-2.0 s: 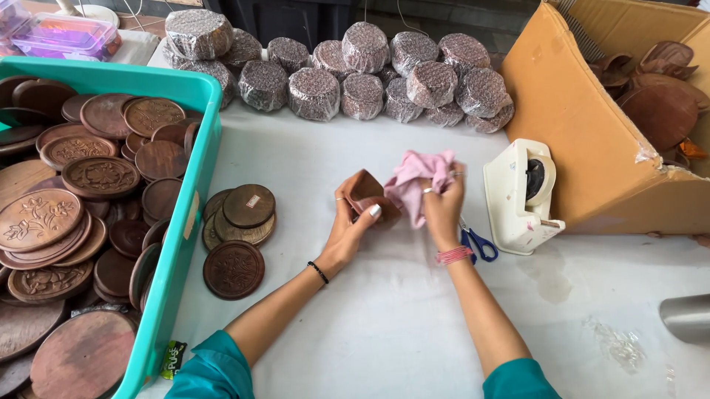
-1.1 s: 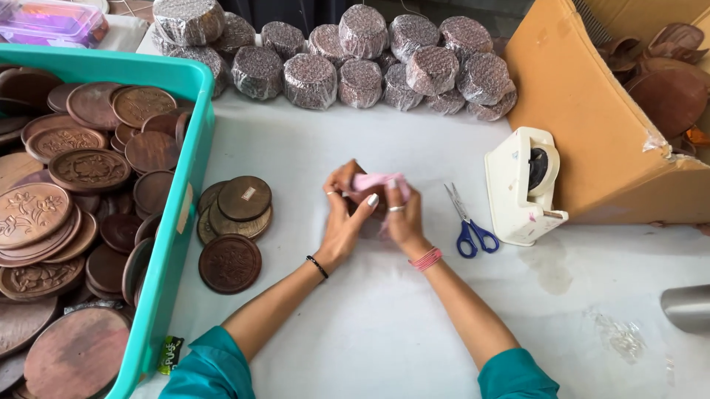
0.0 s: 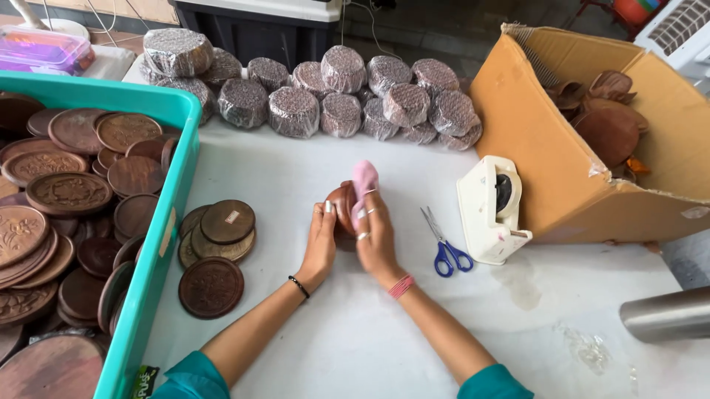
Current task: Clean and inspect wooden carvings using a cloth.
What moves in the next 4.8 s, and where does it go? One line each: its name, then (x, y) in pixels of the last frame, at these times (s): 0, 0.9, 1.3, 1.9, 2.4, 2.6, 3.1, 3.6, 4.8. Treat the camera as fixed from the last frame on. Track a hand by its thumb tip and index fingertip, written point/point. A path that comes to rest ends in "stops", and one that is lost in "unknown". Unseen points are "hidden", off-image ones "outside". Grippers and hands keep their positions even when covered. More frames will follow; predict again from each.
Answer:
pink cloth: (364, 186) (378, 193) (371, 211) (376, 199) (383, 202) (391, 202) (340, 217) (343, 208) (372, 197)
wooden coaster holder: (345, 211) (367, 220) (356, 219) (369, 219) (377, 227) (381, 229) (353, 228) (350, 227) (367, 216)
left hand: (331, 205)/(339, 205) (355, 220)/(352, 223) (353, 215)/(352, 208) (357, 220)/(357, 211) (369, 231)/(370, 221) (375, 242)/(379, 227) (364, 248)/(368, 239) (360, 248)/(358, 235) (368, 249)/(369, 229)
right hand: (361, 211)/(366, 189) (396, 193)/(384, 207) (379, 201)/(365, 189) (393, 193)/(374, 196) (404, 196)/(384, 191) (403, 194)/(387, 196) (340, 224)/(339, 200) (333, 231)/(329, 208) (391, 191)/(365, 191)

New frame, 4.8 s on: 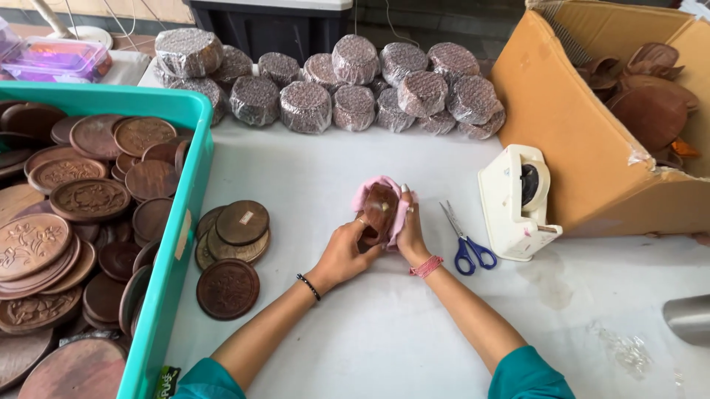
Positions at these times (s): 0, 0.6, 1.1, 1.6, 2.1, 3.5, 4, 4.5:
pink cloth: (383, 193) (389, 199) (393, 198) (391, 195) (388, 198) (359, 209) (360, 202) (355, 196)
wooden coaster holder: (378, 213) (383, 222) (374, 219) (376, 221) (381, 221) (360, 231) (353, 222) hidden
left hand: (380, 248)/(380, 227) (383, 258)/(384, 222) (384, 245)/(379, 231) (385, 249)/(380, 238) (384, 255)/(382, 242) (378, 245)/(374, 229) (358, 219)/(360, 200) (338, 202)/(353, 195)
right hand: (403, 186)/(376, 187) (403, 189)/(382, 192) (402, 184)/(377, 192) (405, 185)/(380, 177) (408, 183)/(378, 186) (352, 229)/(349, 211) (368, 212)/(373, 180) (345, 227)/(347, 188)

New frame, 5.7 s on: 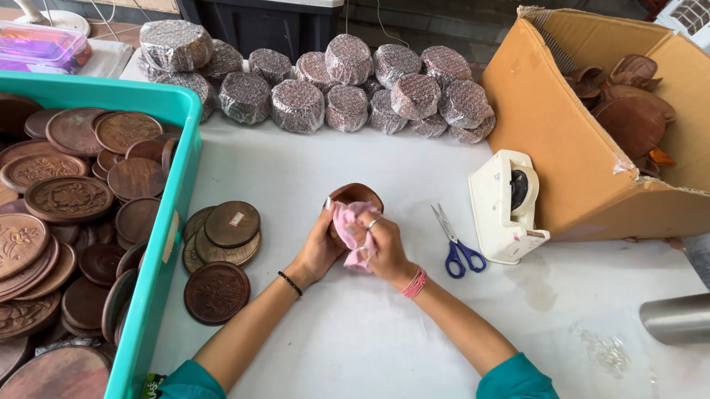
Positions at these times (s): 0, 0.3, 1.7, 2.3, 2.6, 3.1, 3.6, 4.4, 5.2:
pink cloth: (355, 229) (397, 201) (369, 216) (433, 237) (438, 223) (387, 247) (351, 232) (379, 245) (378, 232)
wooden coaster holder: (355, 208) (350, 218) (369, 213) stops
brown wooden coaster with sticker: (232, 224) (232, 224) (232, 224) (249, 223) (296, 198) (339, 209) (337, 198) (363, 226) (347, 205)
left hand: (329, 203)/(357, 204) (325, 197)/(358, 198) (339, 227)/(325, 210) (265, 239)/(249, 214) (302, 215)/(290, 175) (322, 188)/(356, 193) (317, 198)/(344, 181) (352, 216)/(374, 211) (309, 197)/(322, 193)
right hand: (358, 220)/(361, 221) (400, 185)/(423, 177) (374, 238)/(359, 221) (432, 194)/(437, 176) (431, 202)/(434, 185) (377, 209)/(383, 192) (349, 263)/(342, 221) (368, 224)/(375, 187) (381, 209)/(377, 192)

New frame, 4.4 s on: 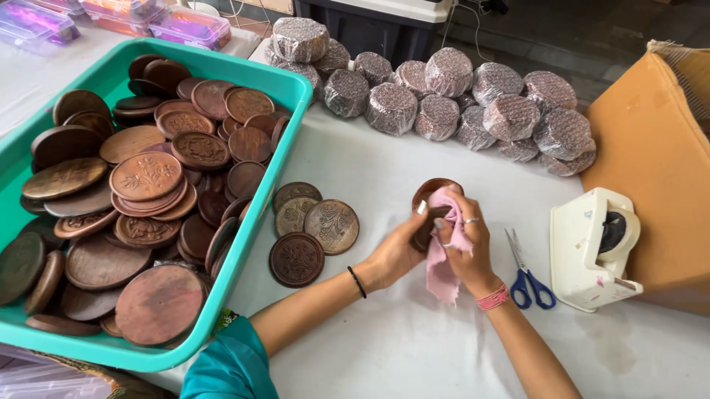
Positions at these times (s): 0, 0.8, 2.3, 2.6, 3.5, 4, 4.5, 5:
pink cloth: (446, 244) (445, 233) (509, 225) (507, 229) (474, 246) (472, 246) (514, 230) (476, 236)
brown wooden coaster with sticker: (430, 224) (421, 201) (443, 208) stops
dark reddish carved coaster: (296, 259) (296, 259) hidden (299, 242) (458, 201) (443, 199) (444, 202) (444, 195)
left hand: (421, 213)/(442, 213) (385, 187)/(395, 186) (323, 281)/(288, 214) (311, 260)/(303, 227) (437, 224)/(428, 189) (434, 226)/(422, 188) (430, 213)/(422, 192) (420, 198)/(408, 183)
right hand: (438, 222)/(453, 188) (453, 211)/(452, 194) (506, 191)/(513, 185) (504, 190)/(512, 183) (470, 193)/(480, 208) (461, 197)/(470, 214) (514, 186)/(517, 205) (472, 195)/(470, 199)

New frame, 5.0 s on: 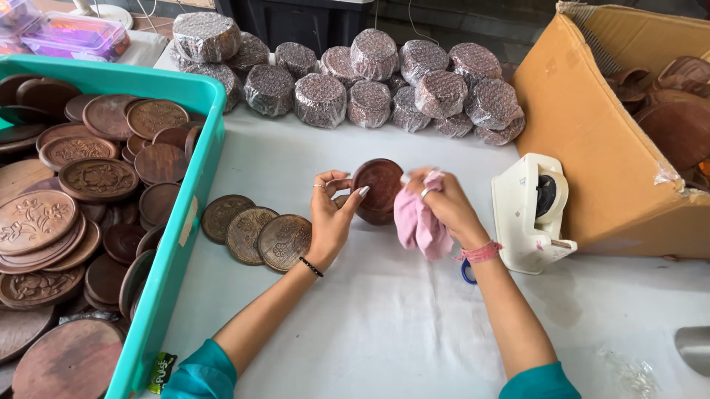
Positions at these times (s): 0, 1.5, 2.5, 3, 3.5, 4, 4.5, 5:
pink cloth: (420, 219) (367, 200) (339, 220) (339, 219) (362, 212) (397, 184) (436, 200) (425, 227)
dark reddish carved coaster: (378, 185) hidden (334, 181) (328, 184) (345, 195) (384, 186) (341, 154) (376, 180)
left hand: (360, 190)/(346, 176) (341, 176)/(353, 164) (305, 162)/(341, 145) (308, 165)/(339, 150) (327, 168)/(357, 185) (370, 188)/(381, 186) (315, 155)/(331, 150) (352, 174)/(366, 174)
right hand: (411, 179)/(410, 184) (370, 210)/(374, 178) (358, 242)/(336, 204) (350, 246)/(339, 199) (359, 220)/(355, 217) (403, 203)/(408, 159) (422, 177)/(428, 172) (411, 185)/(407, 189)

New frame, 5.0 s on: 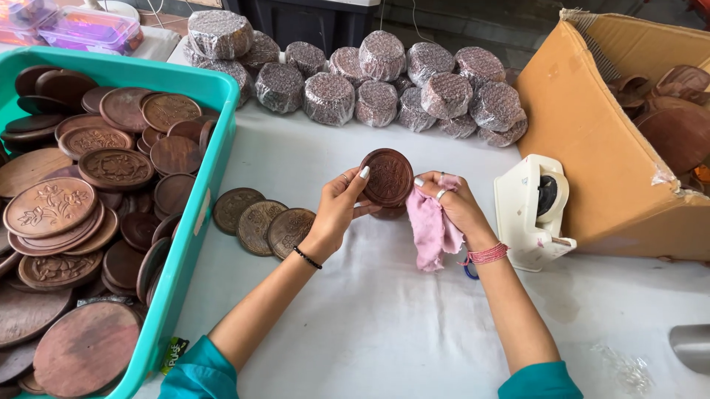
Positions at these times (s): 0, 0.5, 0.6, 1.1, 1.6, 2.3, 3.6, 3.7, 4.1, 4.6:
pink cloth: (433, 225) (436, 226) (434, 227) (431, 229) (427, 236) stops
dark reddish carved coaster: (386, 177) (399, 174) (402, 176) (389, 188) (389, 193) (389, 196) (387, 197) (387, 196) (388, 197) (400, 195)
left hand: (364, 171)/(377, 172) (361, 172)/(371, 169) (352, 171)/(358, 168) (354, 181)/(356, 179) (382, 209)/(376, 192) (391, 233)/(361, 170) (398, 238)/(362, 174) stops
right hand: (420, 184)/(416, 188) (427, 179)/(425, 186) (427, 181)/(427, 188) (417, 190)/(418, 194) (412, 190)/(408, 184) (406, 192)/(409, 200) (405, 190)/(405, 199) (405, 191)/(406, 198) (402, 191)/(406, 205) (419, 186)/(421, 199)

